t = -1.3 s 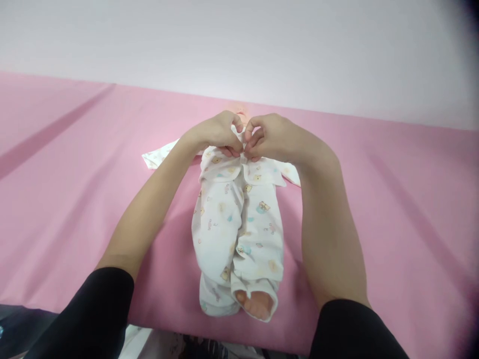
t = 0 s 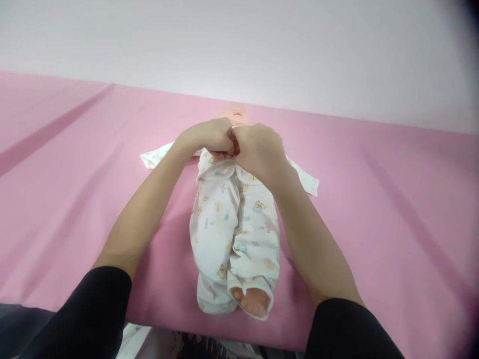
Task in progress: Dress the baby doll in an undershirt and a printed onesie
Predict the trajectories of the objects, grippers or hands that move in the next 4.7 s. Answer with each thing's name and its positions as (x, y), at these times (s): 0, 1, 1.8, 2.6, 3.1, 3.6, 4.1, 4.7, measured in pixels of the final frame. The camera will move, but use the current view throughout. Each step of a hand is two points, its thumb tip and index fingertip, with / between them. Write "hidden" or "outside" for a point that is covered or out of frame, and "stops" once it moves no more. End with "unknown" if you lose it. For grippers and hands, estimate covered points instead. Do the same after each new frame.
printed baby shirt: (235, 162) (239, 162) (238, 161) (237, 161) (237, 150) (237, 164) (236, 160) (236, 159)
left hand: (230, 157)/(233, 153) (235, 157)/(232, 153) (228, 155)/(235, 159) (225, 160)/(228, 157) (221, 181)/(224, 180) (233, 174)/(238, 170) (229, 126)/(233, 132) (232, 125)/(235, 129)
right hand: (234, 153)/(232, 153) (245, 147)/(244, 151) (237, 160)/(245, 159) (235, 156)/(241, 158) (238, 184)/(248, 177) (251, 183)/(246, 182) (239, 130)/(235, 133) (237, 131)/(237, 136)

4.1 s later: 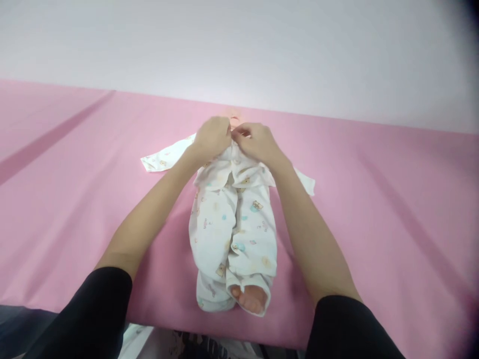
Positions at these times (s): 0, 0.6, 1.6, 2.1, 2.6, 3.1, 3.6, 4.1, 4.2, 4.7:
left hand: (226, 129)/(230, 135) (230, 129)/(233, 132) (234, 123)/(235, 129) (238, 133)/(239, 134) (233, 150)/(233, 151) (234, 143)/(239, 144) (237, 155)/(240, 155) (226, 164)/(240, 155) (227, 162)/(242, 148) (230, 156)/(240, 132)
right hand: (236, 133)/(232, 136) (235, 133)/(235, 139) (238, 131)/(241, 129) (243, 126)/(245, 118) (241, 148)/(242, 150) (238, 148)/(242, 149) (239, 165)/(243, 166) (236, 174)/(238, 172) (236, 173)/(239, 170) (236, 164)/(242, 163)

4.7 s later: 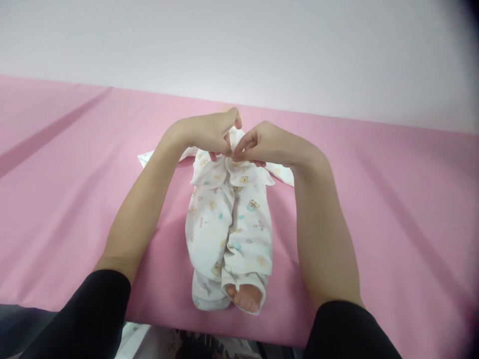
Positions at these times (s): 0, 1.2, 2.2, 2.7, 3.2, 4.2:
printed baby shirt: (231, 162) (229, 161) (236, 158) (186, 156) stops
left hand: (227, 155)/(237, 130) (230, 149)/(242, 131) (231, 141)/(235, 138) (175, 136)/(178, 138) (151, 138)/(158, 127) (216, 170)/(203, 172)
right hand: (233, 163)/(239, 162) (233, 161)/(238, 159) (252, 138)/(246, 132) (296, 158)/(282, 151) (322, 170)/(316, 159) (249, 180)/(255, 189)

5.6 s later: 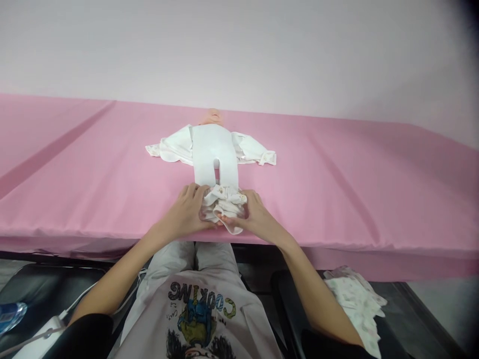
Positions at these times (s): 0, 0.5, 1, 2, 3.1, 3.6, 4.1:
printed baby pants: (224, 204) (225, 226) (226, 238) (244, 315) (276, 285) (345, 335) (300, 301)
left hand: (220, 225)/(212, 190) (214, 229)/(218, 227) (213, 232)/(215, 235) (223, 293)/(202, 289) (274, 279)/(271, 258) (287, 333)/(282, 294) (287, 311)/(262, 310)
right hand: (224, 219)/(233, 195) (236, 224)/(239, 236) (236, 245)/(233, 239) (254, 265)/(255, 259) (290, 271)/(307, 258) unknown

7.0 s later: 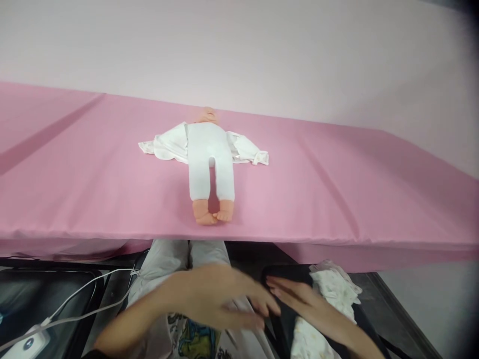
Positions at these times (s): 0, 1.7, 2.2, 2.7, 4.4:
baby doll: (210, 155) (213, 163) (214, 164) (218, 160) (210, 163)
printed baby shirt: (179, 144) hidden (181, 154) (189, 153) (183, 143)
right hand: (276, 284)/(264, 273) (185, 143)/(185, 141) (185, 143)/(184, 136) (194, 130)/(195, 122) (232, 146)/(230, 144)

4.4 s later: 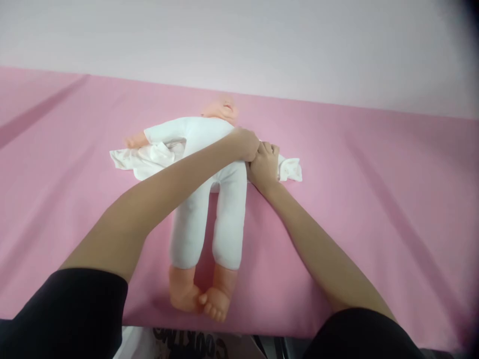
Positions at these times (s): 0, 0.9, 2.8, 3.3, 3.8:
baby doll: (213, 173) (210, 169) (208, 169) (145, 132) (121, 144)
printed baby shirt: (172, 154) (250, 171) (195, 173) stops
left hand: (249, 152)/(252, 148) (251, 158)/(258, 155) (203, 140)/(183, 134) (117, 100)/(104, 74) (111, 141)/(99, 97)
right hand: (246, 154)/(243, 150) (256, 152)/(258, 160) (222, 138)/(217, 148) (149, 94)/(156, 86) (126, 122)/(141, 115)

